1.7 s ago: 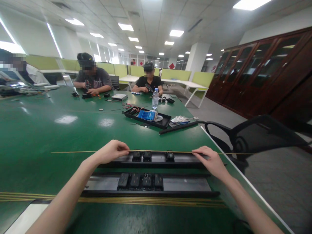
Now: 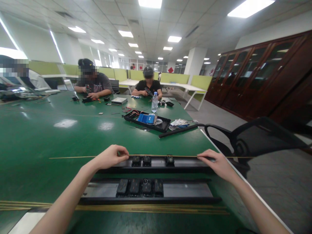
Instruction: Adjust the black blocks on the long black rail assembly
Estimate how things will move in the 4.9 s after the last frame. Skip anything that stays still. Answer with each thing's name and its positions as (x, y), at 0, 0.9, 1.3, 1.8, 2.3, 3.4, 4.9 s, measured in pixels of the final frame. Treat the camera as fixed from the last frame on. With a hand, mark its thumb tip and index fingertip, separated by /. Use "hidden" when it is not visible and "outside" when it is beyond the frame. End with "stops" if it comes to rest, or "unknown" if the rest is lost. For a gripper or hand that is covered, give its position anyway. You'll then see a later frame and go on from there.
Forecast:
left hand: (130, 157)/(129, 159) (141, 167)/(140, 155) (142, 166)/(140, 156) (142, 164)/(138, 156) stops
right hand: (200, 157)/(198, 157) (191, 159)/(186, 154) (177, 157)/(174, 157) (177, 156)/(173, 157) (177, 156)/(174, 157) (181, 156)/(179, 157) (185, 156)/(184, 157)

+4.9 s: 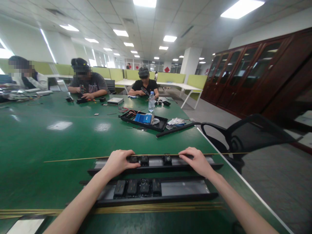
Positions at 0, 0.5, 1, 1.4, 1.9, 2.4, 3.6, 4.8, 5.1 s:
long thin brass rod: (154, 155) (154, 155) (154, 155) (154, 155) (153, 154) (153, 154) (145, 159) stops
left hand: (139, 164)/(133, 158) (139, 163)/(133, 158) (139, 163)/(133, 158) (138, 164)/(133, 158) (138, 164)/(132, 158) (137, 163)/(132, 158) (130, 169)/(124, 162) stops
right hand: (181, 155)/(179, 156) (184, 155)/(183, 156) (185, 155)/(184, 157) (186, 155)/(186, 156) (189, 155)/(189, 156) (191, 155)/(191, 156) (185, 158)/(185, 158) stops

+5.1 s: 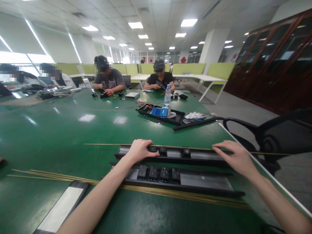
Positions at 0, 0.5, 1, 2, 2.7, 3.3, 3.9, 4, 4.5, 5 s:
long thin brass rod: (173, 147) (177, 145) (178, 144) (179, 143) stops
left hand: (159, 153)/(151, 147) (163, 151)/(156, 146) stops
right hand: (215, 149)/(214, 148) (213, 148)/(209, 145) (196, 145)/(195, 146) (199, 144)/(196, 145) (198, 144)/(195, 145) (199, 144)/(197, 146) (201, 145)/(200, 146) (202, 145)/(201, 147) (203, 144)/(203, 147) (206, 144)/(206, 146)

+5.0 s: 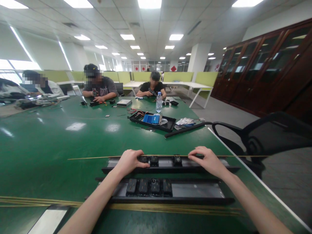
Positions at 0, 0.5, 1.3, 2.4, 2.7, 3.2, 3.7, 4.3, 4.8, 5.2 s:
right hand: (189, 156)/(190, 158) (191, 155)/(192, 158) (195, 155)/(195, 157) (199, 155)/(199, 158) (201, 155)/(201, 158) (204, 155)/(204, 158) (208, 156)/(208, 157) (215, 151)/(213, 151) (214, 151)/(212, 152) (208, 153)/(207, 153)

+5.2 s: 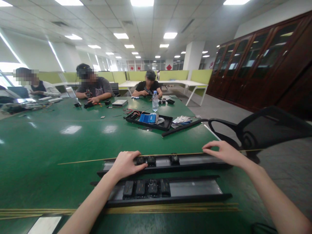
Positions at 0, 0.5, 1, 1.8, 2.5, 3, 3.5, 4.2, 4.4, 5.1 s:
right hand: (203, 150)/(202, 151) (188, 153)/(183, 147) (182, 154)/(176, 153) (181, 155)/(176, 155) (181, 155)/(176, 154) (182, 155)/(179, 155) (183, 154)/(180, 155) (186, 154)/(183, 156) (186, 154)/(184, 155) (188, 154)/(186, 155)

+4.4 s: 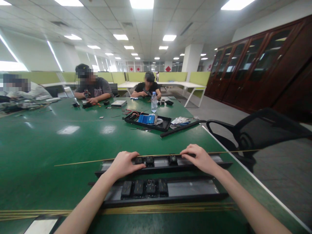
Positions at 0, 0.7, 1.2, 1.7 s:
right hand: (183, 155)/(181, 156) (185, 154)/(183, 156) (187, 154)/(185, 156) (188, 154)/(187, 156)

